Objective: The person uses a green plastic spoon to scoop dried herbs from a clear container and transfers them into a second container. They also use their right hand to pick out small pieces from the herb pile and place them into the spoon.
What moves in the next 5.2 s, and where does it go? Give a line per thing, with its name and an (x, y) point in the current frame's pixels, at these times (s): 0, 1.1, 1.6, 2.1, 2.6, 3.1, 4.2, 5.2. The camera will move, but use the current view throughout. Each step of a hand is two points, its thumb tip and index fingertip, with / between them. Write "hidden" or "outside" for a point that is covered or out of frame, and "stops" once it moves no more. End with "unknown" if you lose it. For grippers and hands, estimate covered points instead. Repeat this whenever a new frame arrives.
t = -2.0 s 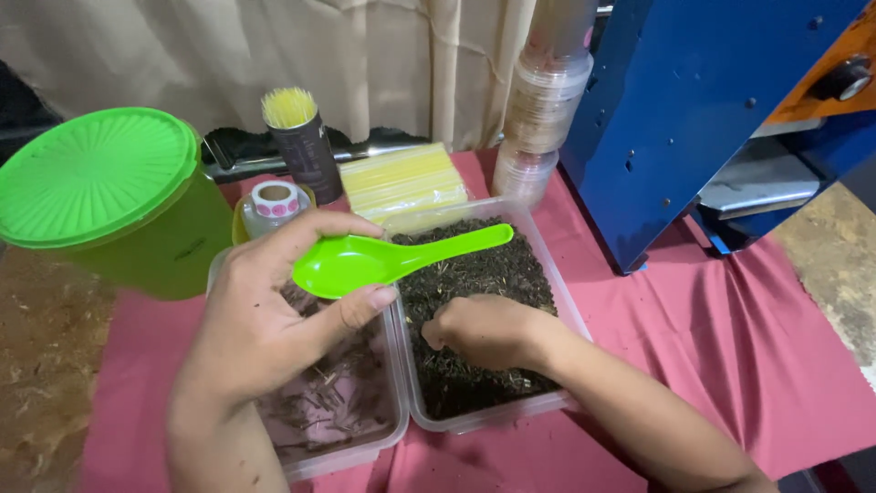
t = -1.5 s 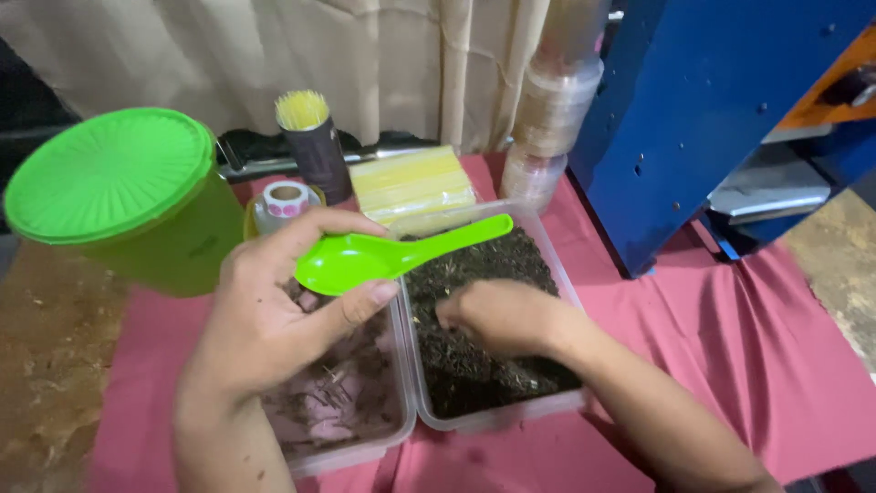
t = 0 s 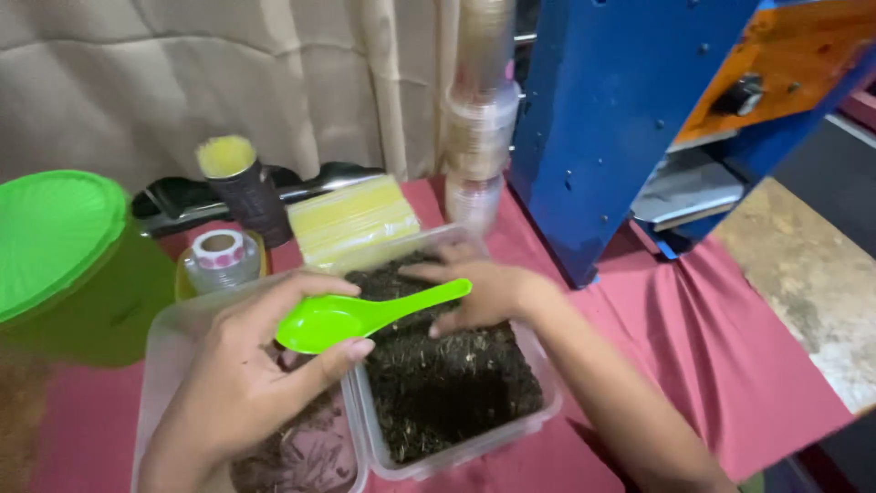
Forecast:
green plastic spoon: (372, 314) (362, 315) (384, 319) (447, 332) (448, 362) (456, 303) (453, 307) (461, 307)
left hand: (360, 346)/(355, 297) (355, 348)/(344, 299) (386, 355)/(366, 302) (450, 370)/(428, 310) (335, 327)/(280, 226) (327, 319)/(265, 215) (444, 351)/(412, 275) (431, 360)/(420, 305)
right hand: (435, 337)/(398, 267) (459, 387)/(421, 363) (445, 380)/(417, 335) (469, 348)/(450, 336) (459, 341)/(459, 350) (464, 314)/(451, 326) (450, 317)/(453, 321) (457, 318)/(458, 324)

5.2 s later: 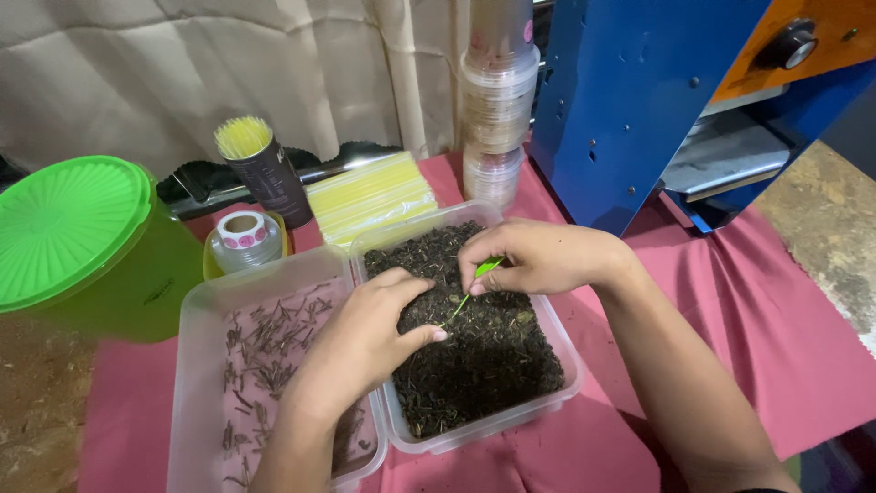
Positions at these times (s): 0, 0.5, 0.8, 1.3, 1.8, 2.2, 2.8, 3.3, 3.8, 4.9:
green plastic spoon: (474, 282) (472, 274) (479, 268) (491, 275) (496, 277) (496, 279) (495, 284) (500, 287) (492, 279) (487, 274)
left hand: (445, 336)/(433, 282) (446, 339)/(422, 233) (469, 375)/(478, 284) (483, 373)/(497, 290) (486, 373)/(503, 293) (477, 370)/(497, 291) (473, 358)/(489, 282) (463, 346)/(470, 266) (463, 363)/(472, 276) (424, 351)/(425, 276)
right hand: (470, 293)/(471, 300) (484, 274)/(496, 269) (494, 266)/(506, 264) (506, 277)/(516, 276) (508, 281)/(525, 277) (509, 282)/(520, 283) (510, 284)/(523, 283) (513, 284)/(522, 286) (502, 279)/(522, 275) (501, 285)/(497, 273)

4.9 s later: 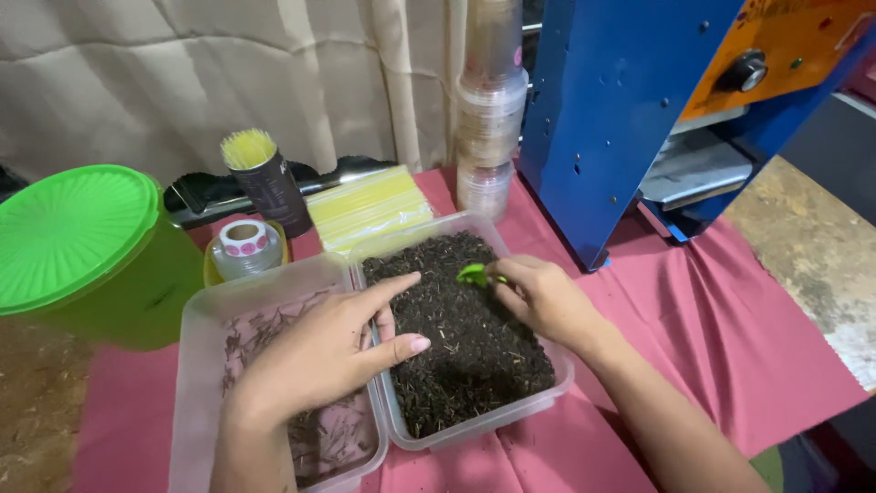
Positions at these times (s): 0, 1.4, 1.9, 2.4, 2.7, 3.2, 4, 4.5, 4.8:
green plastic spoon: (480, 277) (503, 288) (505, 287) (504, 289) (503, 289) (501, 289) (515, 279) (489, 303) (489, 302)
left hand: (425, 342)/(424, 275) (484, 381)/(487, 282) (497, 373)/(499, 279) (491, 378)/(499, 282) (494, 376)/(499, 284) (492, 367)/(489, 272) (469, 360)/(467, 273) (448, 366)/(459, 311) (449, 372)/(460, 315)
right hand: (493, 287)/(489, 276) (522, 262)/(507, 270) (523, 259)/(510, 269) (524, 263)/(510, 273) (524, 263)/(508, 273) (526, 264)/(510, 273) (543, 248)/(533, 261) (516, 268)/(501, 283) (513, 269)/(498, 284)

